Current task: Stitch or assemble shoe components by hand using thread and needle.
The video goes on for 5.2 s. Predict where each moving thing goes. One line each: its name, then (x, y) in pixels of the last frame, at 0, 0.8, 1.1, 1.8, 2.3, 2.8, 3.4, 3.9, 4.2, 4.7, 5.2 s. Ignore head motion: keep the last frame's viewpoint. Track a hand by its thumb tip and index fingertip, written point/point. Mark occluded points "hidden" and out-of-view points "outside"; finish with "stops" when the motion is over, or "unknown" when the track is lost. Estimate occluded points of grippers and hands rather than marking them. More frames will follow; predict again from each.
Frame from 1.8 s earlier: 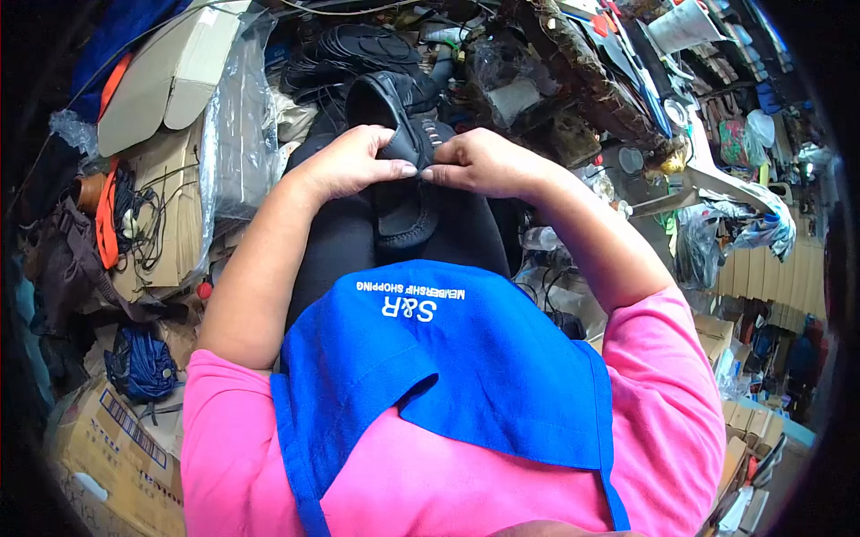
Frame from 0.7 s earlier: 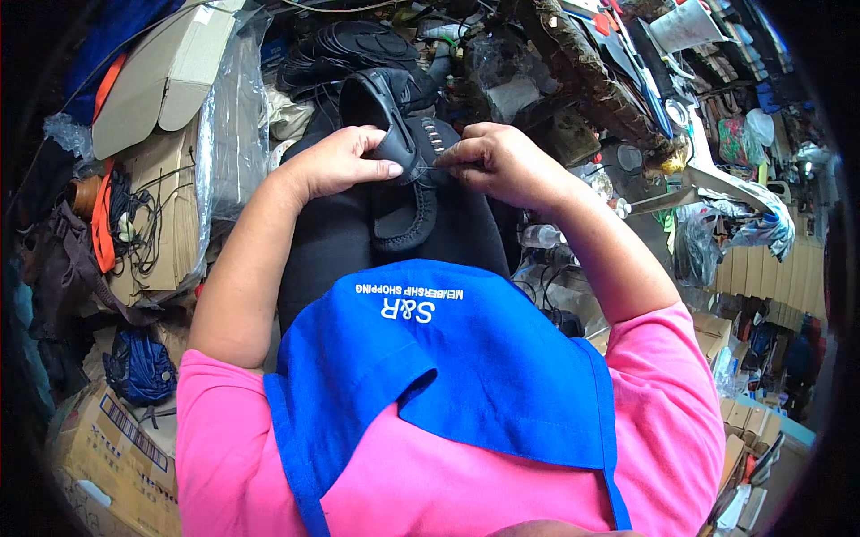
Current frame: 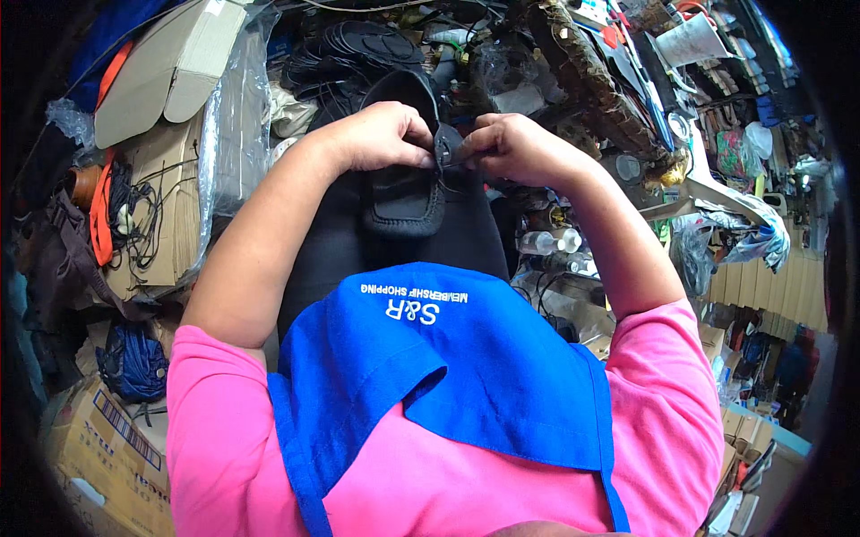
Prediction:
steel stitching needle: (456, 165) (464, 165) (463, 167) (437, 169) hidden hidden hidden (444, 170) stops
black stitching thread: (449, 185) (458, 189) (460, 191) (444, 187) (353, 179) (415, 168) (422, 168) (415, 180) (415, 175) (406, 192) (407, 181)
left hand: (426, 168)/(430, 154) (439, 162)/(443, 156) (432, 166)/(441, 158) (417, 172)/(422, 152) (304, 159)/(318, 134) (389, 173)/(403, 162) (397, 175)/(408, 165) (395, 200)/(398, 186) (399, 187)/(400, 177) (394, 210)/(393, 193) (388, 188)/(393, 177)
right hand: (481, 168)/(462, 158) (477, 168)/(463, 163) (474, 174)/(463, 169) (446, 174)/(441, 163) (461, 177)/(447, 132) (455, 166)/(454, 136) (454, 167)/(453, 136) (456, 176)/(445, 164) (452, 176)/(439, 162) (457, 181)/(438, 165) (452, 182)/(437, 169)

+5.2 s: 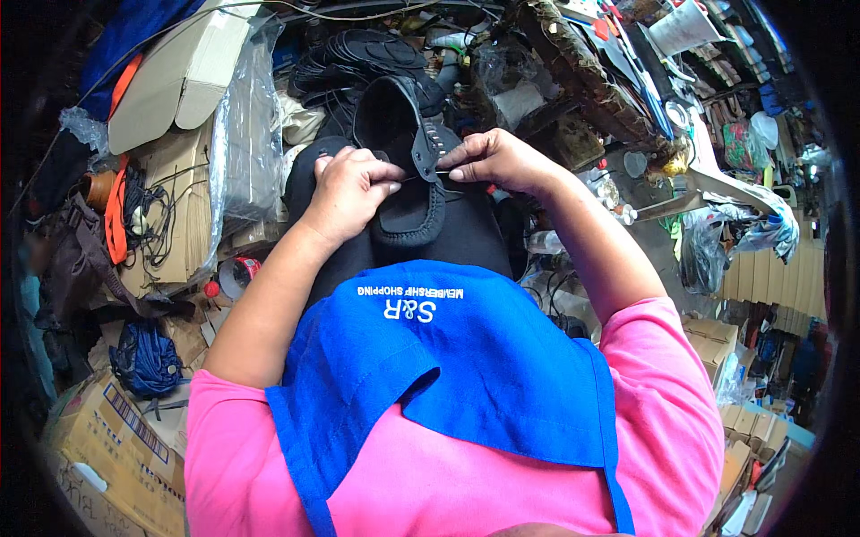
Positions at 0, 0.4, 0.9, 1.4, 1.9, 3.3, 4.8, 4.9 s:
black stitching thread: (408, 180) (409, 178) (406, 184) hidden hidden hidden (440, 153) (442, 153)
left hand: (389, 187)/(394, 176) (392, 186)/(398, 178) (397, 196)/(396, 182) (410, 174)/(406, 163) (394, 176)/(386, 175) (408, 185)/(405, 168) (395, 189)/(394, 195) (395, 189)/(394, 195)
right hand: (452, 180)/(437, 167) (452, 179)/(437, 165) (446, 183)/(433, 166) (442, 178)/(437, 168) (449, 179)/(435, 167) (433, 181)/(442, 172) (460, 156)/(459, 153) (462, 153)/(461, 150)

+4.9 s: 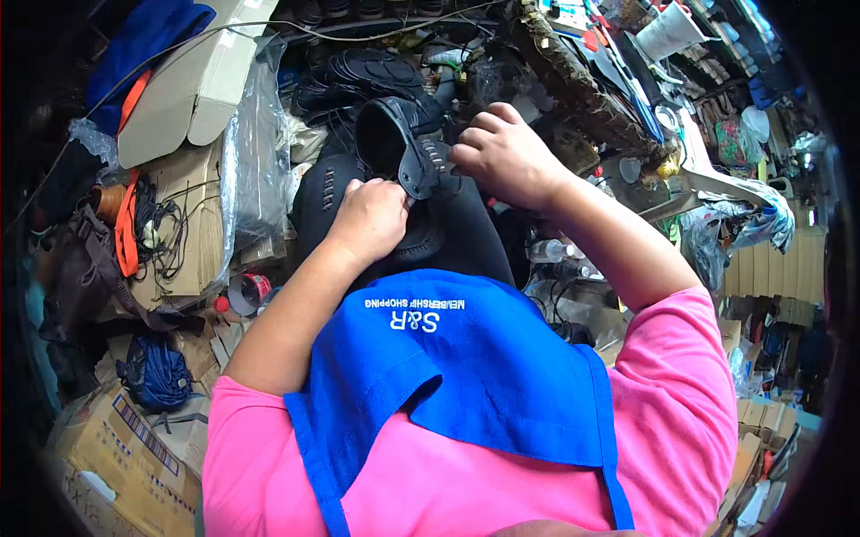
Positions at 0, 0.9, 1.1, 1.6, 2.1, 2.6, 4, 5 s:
black stitching thread: (446, 168) (450, 157) (465, 151) (427, 166) (386, 184) (471, 176) hidden hidden
left hand: (402, 203)/(401, 209) (382, 204)/(386, 198) (403, 199)/(407, 196) (398, 201)/(401, 201) (368, 184)/(371, 185) (264, 200)/(273, 205) (423, 181)/(428, 168) (423, 180)/(430, 169)
right hand: (465, 167)/(463, 164) (582, 94)/(569, 95) (557, 78)/(525, 67) (426, 197)/(403, 158) (438, 164)/(418, 142) (560, 132)/(542, 122) (461, 183)/(454, 174) (460, 187)/(454, 178)

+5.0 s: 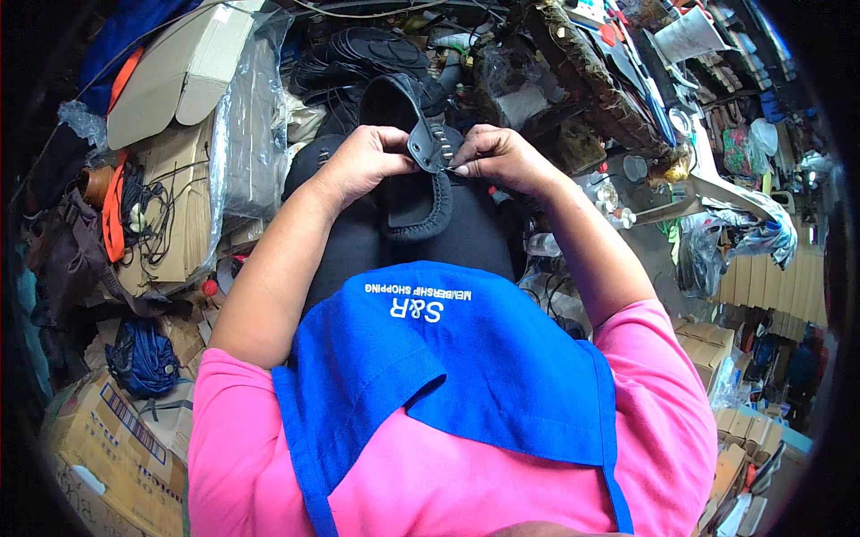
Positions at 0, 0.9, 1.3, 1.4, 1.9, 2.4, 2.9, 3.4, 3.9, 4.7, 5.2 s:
black leather moccasin shoe: (411, 158) (411, 158) (408, 155) (406, 154) (404, 154) (411, 154) (403, 153) (422, 151) (436, 148) (421, 146) (402, 157)
steel stitching needle: (449, 169) (441, 171) hidden hidden hidden hidden hidden (465, 166) (471, 169) hidden hidden
left hand: (422, 167)/(430, 155) (417, 171)/(433, 160) (417, 173)/(427, 163) (412, 177)/(421, 165) (418, 168)/(429, 159) (417, 176)/(428, 170) (397, 171)/(407, 165) (439, 158)/(446, 153) (448, 160)/(461, 157) (420, 169)/(420, 164) (399, 174)/(402, 163)
right hand: (460, 176)/(455, 166) (466, 186)/(450, 170) (453, 183)/(458, 181) (446, 177)/(453, 176) (474, 175)/(460, 171) (469, 190)/(457, 178) (450, 164)/(449, 158) (480, 179)/(468, 164) (479, 185)/(476, 170) (466, 168)/(464, 165) (442, 173)/(435, 163)

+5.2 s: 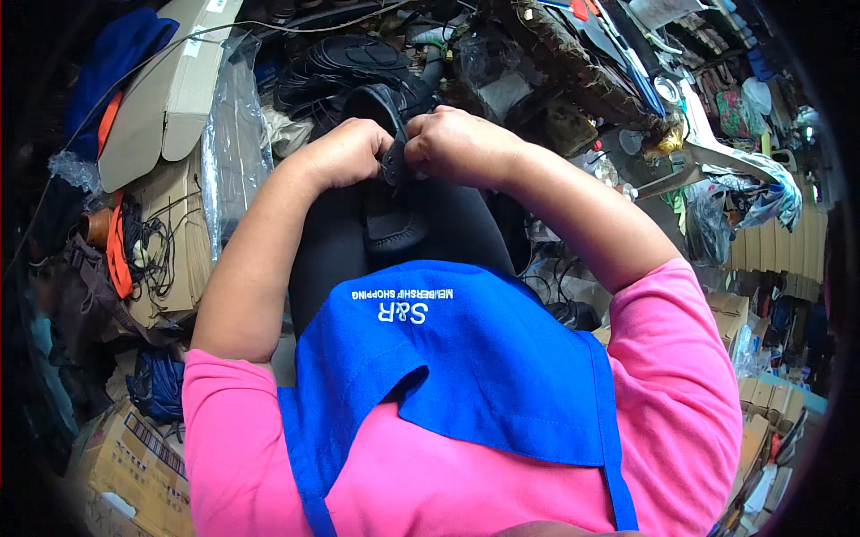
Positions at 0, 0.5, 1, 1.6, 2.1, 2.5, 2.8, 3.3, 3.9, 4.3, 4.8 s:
steel stitching needle: hidden hidden (434, 186) (426, 181) (474, 159) (426, 174) stops
black stitching thread: hidden (448, 144) (454, 179) (421, 182) (393, 186) (367, 190) (378, 178) (402, 180) (396, 176) (392, 172) hidden
left hand: (385, 180)/(387, 169) (309, 189)/(304, 171) (312, 186)/(300, 188) (412, 187)/(408, 169) (403, 181)/(382, 140) (373, 205)/(365, 169) (353, 197)/(375, 170) (372, 189)/(382, 177) (378, 183)/(385, 175) (374, 184)/(379, 174) (395, 185)/(395, 172)
right hand: (427, 175)/(419, 165) (489, 130)/(471, 141) (458, 197)/(471, 204) (439, 189)/(449, 183) (493, 180)/(492, 176) (457, 179)/(438, 168) (459, 176)/(442, 165) (448, 178)/(408, 143) (460, 182)/(429, 141) (449, 177)/(439, 167) (437, 185)/(422, 169)

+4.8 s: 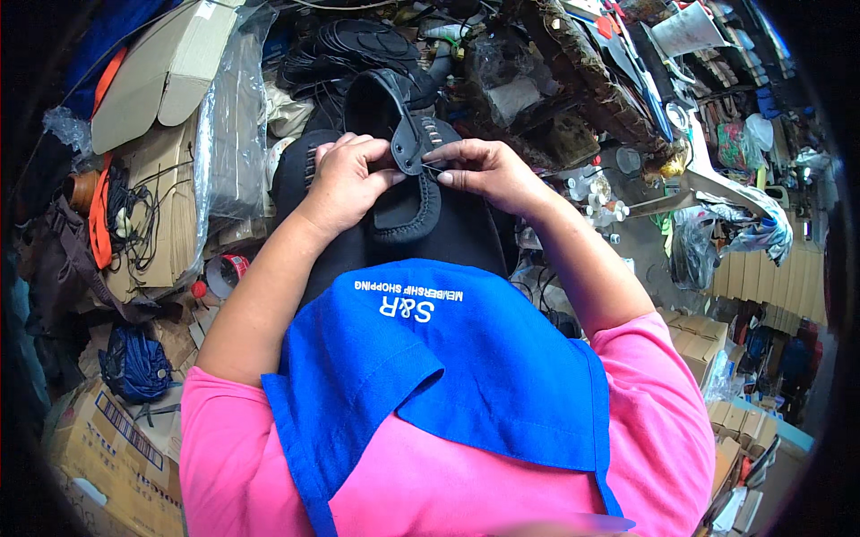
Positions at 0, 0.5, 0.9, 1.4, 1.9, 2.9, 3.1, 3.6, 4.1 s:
black leather moccasin shoe: (398, 157) (398, 155) (398, 155) (393, 153) (393, 153) (442, 123) (424, 146) (355, 157) (294, 205)
steel stitching needle: (431, 168) (431, 153) (430, 142) (513, 94) hidden hidden hidden hidden hidden
black stitching thread: hidden hidden hidden (344, 164) (454, 160) hidden hidden (398, 137) (383, 141)
left hand: (397, 176)/(399, 162) (397, 176)/(393, 162) (390, 174)/(388, 165) (288, 195)/(287, 198) (306, 194)/(297, 196) (367, 110)/(363, 93) (384, 139)/(391, 67) (291, 151)/(294, 84) (256, 189)/(257, 163)
right hand: (441, 181)/(426, 163) (430, 167)/(430, 157) (442, 143)/(423, 147) (538, 79)/(525, 80) (479, 169)/(495, 163) (531, 182)/(533, 168) (443, 169)/(466, 137) (469, 177)/(448, 186) (530, 135)/(529, 133)

